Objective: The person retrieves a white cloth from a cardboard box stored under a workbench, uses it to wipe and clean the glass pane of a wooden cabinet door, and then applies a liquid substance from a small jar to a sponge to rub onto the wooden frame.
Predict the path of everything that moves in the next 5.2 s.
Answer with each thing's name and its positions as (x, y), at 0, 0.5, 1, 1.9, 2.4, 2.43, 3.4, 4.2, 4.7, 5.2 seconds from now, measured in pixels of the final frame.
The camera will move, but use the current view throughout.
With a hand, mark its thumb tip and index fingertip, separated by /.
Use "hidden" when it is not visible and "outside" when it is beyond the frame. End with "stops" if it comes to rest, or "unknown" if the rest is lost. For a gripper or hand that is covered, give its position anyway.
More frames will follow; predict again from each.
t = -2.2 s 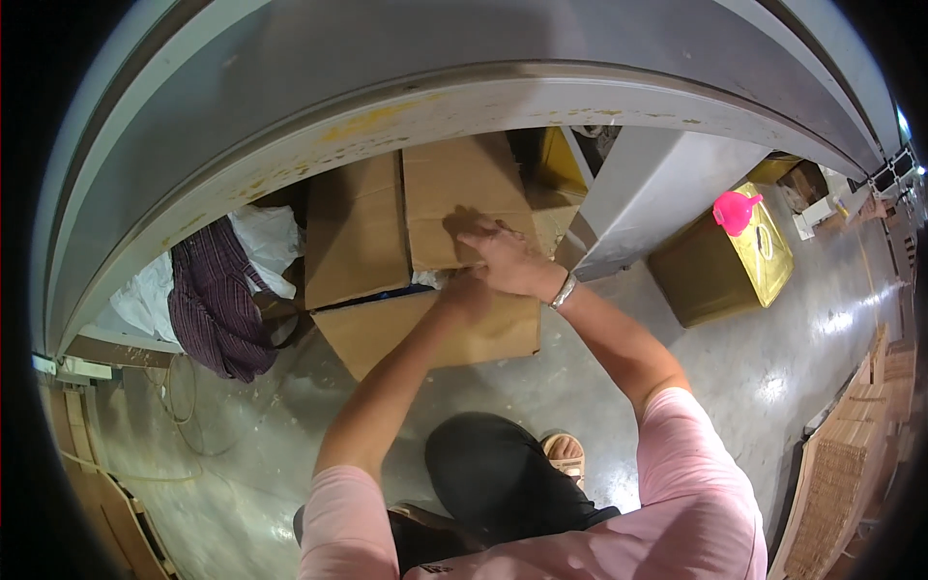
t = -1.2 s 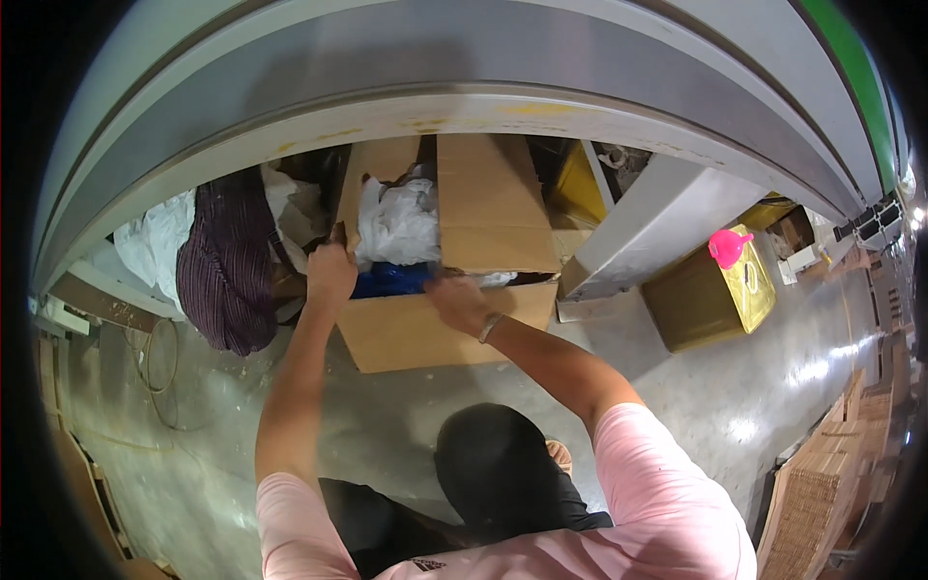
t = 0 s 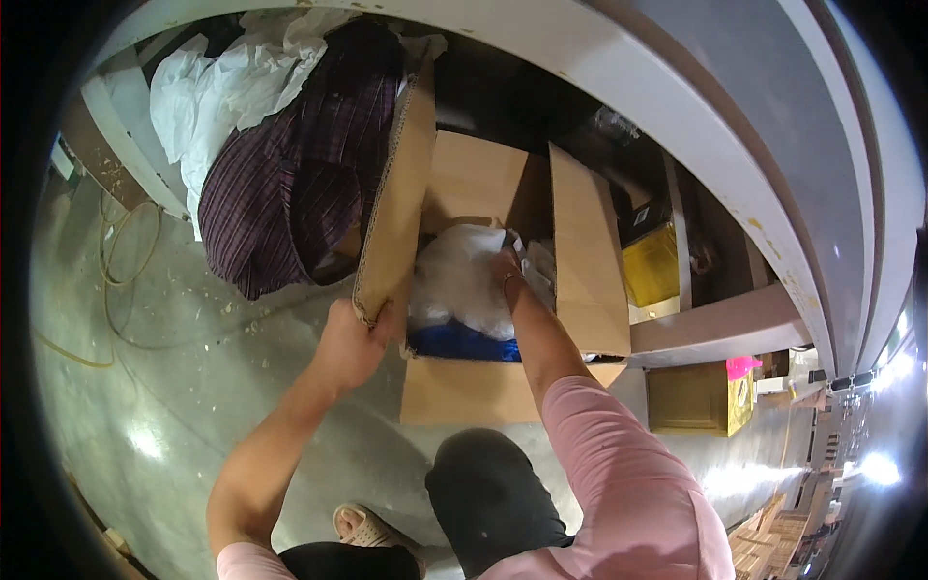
cardboard box: (490, 275) (483, 269) (482, 274) (480, 280) (486, 281) (486, 281) (480, 281) (485, 283) (493, 284) (513, 291)
translucent white plastic bag: (460, 280) (458, 279) (458, 281) (458, 266) (479, 281) (480, 282) (469, 288) (477, 293) stops
white plastic bag with red print: (539, 270) (539, 270) (539, 270) (539, 270) (539, 270) (539, 270) (539, 270) (539, 270) (539, 270) (571, 313)
left hand: (391, 303)/(391, 309) (386, 312)/(392, 299) (391, 308)/(389, 310) (384, 303)/(385, 298) (391, 300)/(393, 292) (391, 301)/(392, 292) (389, 304)/(391, 281) (385, 298)/(386, 288) (393, 299)/(391, 288) (424, 312)/(418, 259)
right hand: (483, 277)/(483, 270) (483, 284)/(484, 275) (482, 281)/(482, 271) (451, 278)/(437, 266) (442, 325)/(425, 310) (442, 325)/(424, 310) (503, 290)/(499, 273) (485, 263)/(472, 255) (544, 293)/(525, 265) (602, 294)/(599, 277)

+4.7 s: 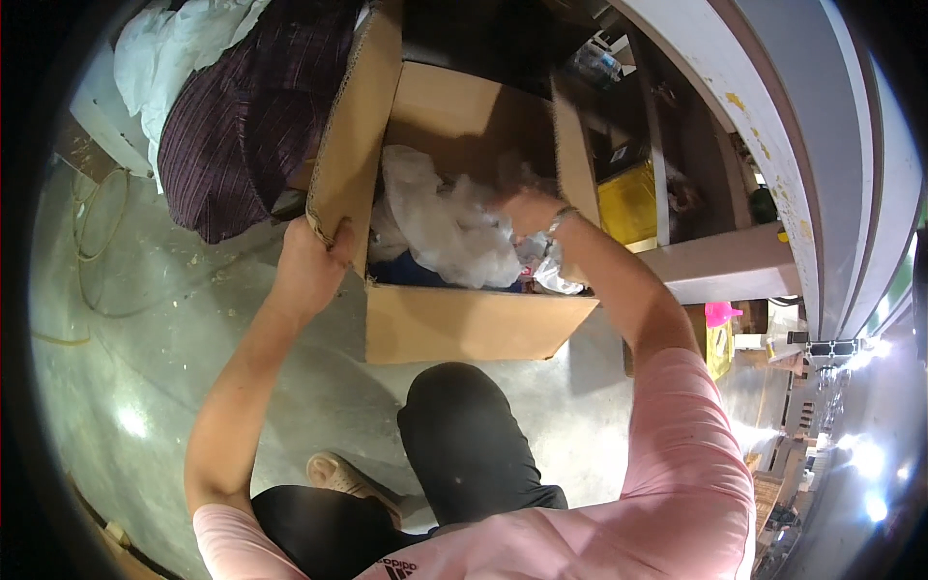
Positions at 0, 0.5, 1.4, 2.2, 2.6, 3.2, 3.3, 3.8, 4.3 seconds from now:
cardboard box: (458, 215) (481, 225) (455, 225) stops
white plastic bag with red print: (544, 261) (542, 246) (513, 229) (519, 234) (504, 234) (519, 226) (523, 220) (542, 218) (527, 229)
left hand: (346, 224)/(344, 214) (380, 240)/(373, 184) (532, 264)/(543, 250) (509, 253)/(516, 217) (485, 267)/(490, 237) (477, 279)/(480, 274) (482, 279)/(482, 277) (465, 265)/(460, 261) (523, 266)/(521, 257)
right hand: (512, 224)/(492, 196) (573, 226)/(570, 210) (536, 229)/(531, 208) (537, 230)/(536, 189) (530, 234)/(529, 198) (549, 190)/(543, 183) (557, 180)/(551, 176) (580, 177)/(582, 175) (544, 197)/(539, 193)

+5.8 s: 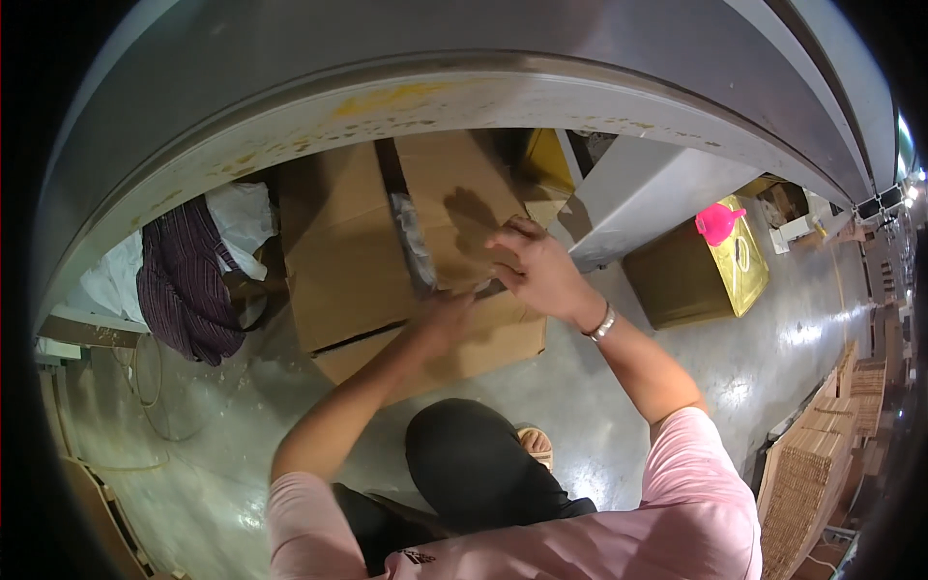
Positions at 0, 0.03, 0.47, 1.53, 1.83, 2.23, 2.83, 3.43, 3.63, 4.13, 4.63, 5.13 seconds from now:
cardboard box: (413, 261) (412, 260) (407, 268) (360, 206) (338, 227) (265, 266) (265, 266) hidden hidden hidden hidden hidden
wooden cabinet door with glass pane: hidden hidden hidden hidden hidden hidden hidden hidden (142, 57) (124, 88) (121, 84) (155, 30)
left hand: (479, 317)/(480, 304) (463, 323)/(466, 311) (340, 395)/(339, 386) (364, 449)/(375, 427) (405, 463)/(405, 444) (381, 478)/(380, 471) outside unknown
right hand: (498, 263)/(492, 245) (493, 275)/(489, 259) (534, 349)/(541, 332) (415, 238)/(416, 215) (324, 265)/(321, 258) (302, 385)/(307, 374) outside unknown

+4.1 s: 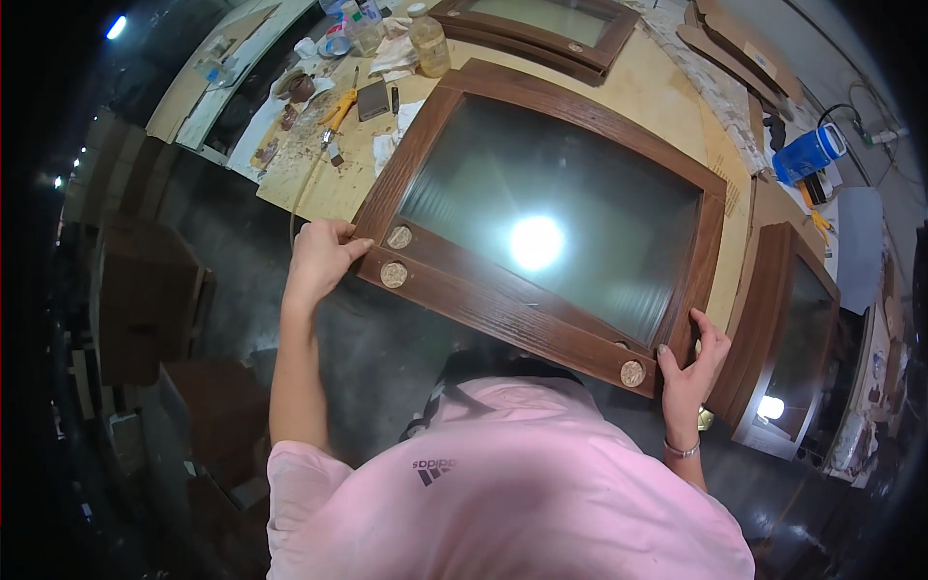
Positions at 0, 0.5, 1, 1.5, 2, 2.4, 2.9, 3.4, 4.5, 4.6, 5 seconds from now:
wooden cabinet door with glass pane: (548, 220) (549, 219) (574, 211) (598, 220) (587, 221) (563, 211) (549, 199) (539, 195) (546, 202) (553, 211) (533, 194)
stained white cloth: (394, 133) (394, 133) (394, 133) (420, 137) (456, 187) (475, 102) (620, 93) (673, 154) (459, 57) (592, 120) (668, 179)
left hand: (365, 242)/(353, 234) (383, 232)/(355, 232) (385, 195)/(370, 193) (420, 156)/(421, 131) (429, 161)/(449, 147) (474, 113)/(483, 93) (613, 103)/(638, 97) (647, 168)/(662, 172) (455, 55)/(475, 37) (572, 111)/(600, 96) (651, 202)/(681, 187)
right hand: (666, 353)/(695, 312) (672, 340)/(703, 301) (676, 334)/(705, 303) (693, 318)/(720, 315) (688, 317)/(715, 316) (676, 312)/(708, 305) (665, 310)/(699, 300) (661, 317)/(695, 304) (663, 319)/(694, 300) (668, 326)/(696, 304) (663, 331)/(688, 306)

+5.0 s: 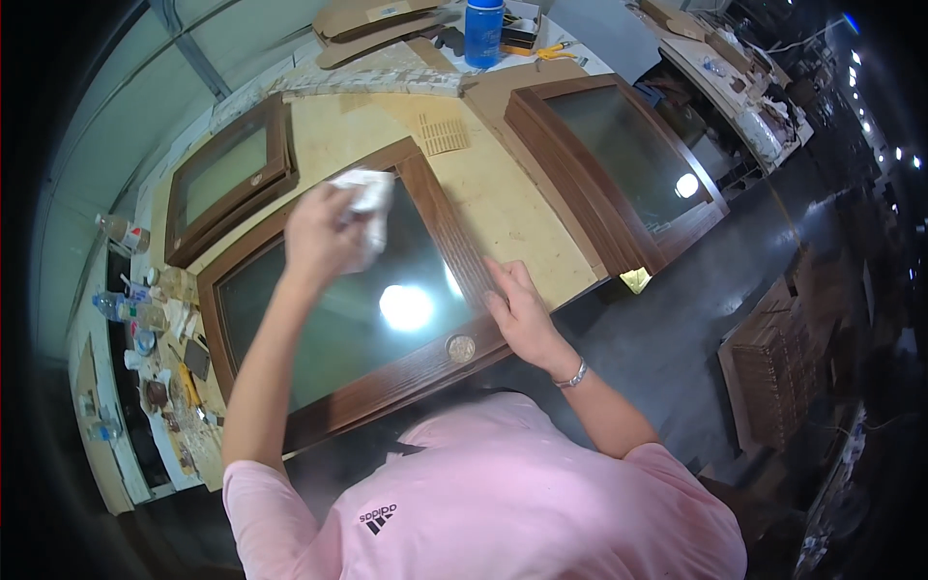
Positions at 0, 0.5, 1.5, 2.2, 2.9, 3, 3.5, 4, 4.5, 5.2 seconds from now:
stained white cloth: (362, 210) (434, 231) (395, 151) (395, 152) (401, 152) (401, 153) (345, 193) (320, 227) (301, 296) (277, 259)
left hand: (374, 237)/(380, 199) (438, 227)/(451, 203) (416, 189)/(408, 159) (418, 191)/(409, 156) (428, 191)/(416, 158) (429, 187)/(417, 156) (332, 219)/(348, 188) (322, 259)/(327, 222) (244, 306)/(233, 267) (255, 333)/(240, 310)

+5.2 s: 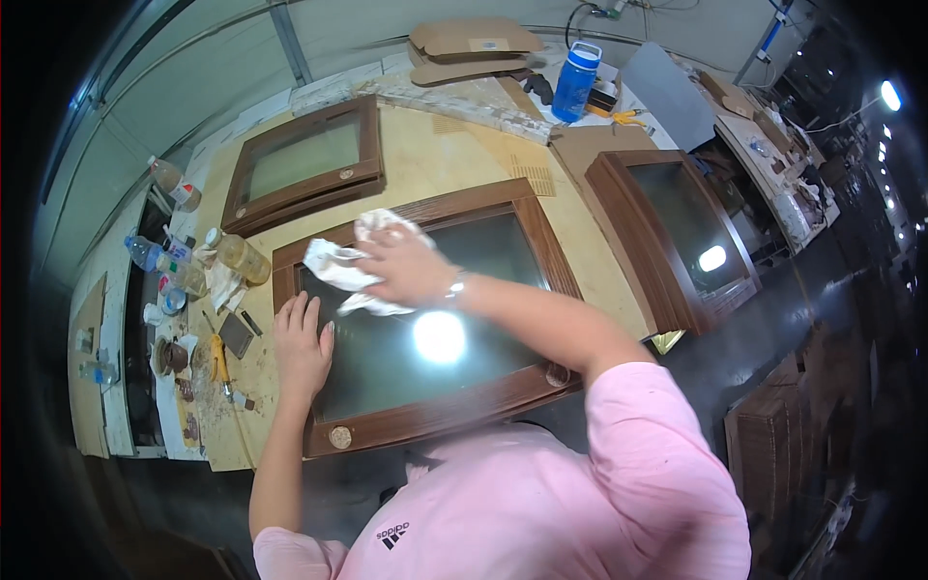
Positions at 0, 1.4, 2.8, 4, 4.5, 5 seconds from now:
wooden cabinet door with glass pane: (428, 316) (403, 310) (401, 320) (435, 324) (461, 314) (462, 313)
stained white cloth: (365, 261) (417, 351) (465, 371) (473, 383) stops
small black scraper blade: (251, 322) (251, 322) (290, 406) hidden hidden hidden
left hand: (325, 329)/(313, 301) (281, 339)/(279, 319) (313, 431)/(308, 417) (352, 268)/(356, 253) (372, 255)/(375, 251) (385, 252)/(386, 251)
right hand: (374, 276)/(366, 253) (460, 391)/(440, 359) (485, 411)/(459, 368) (498, 425)/(475, 384) (511, 429)/(477, 388) (520, 419)/(481, 386)

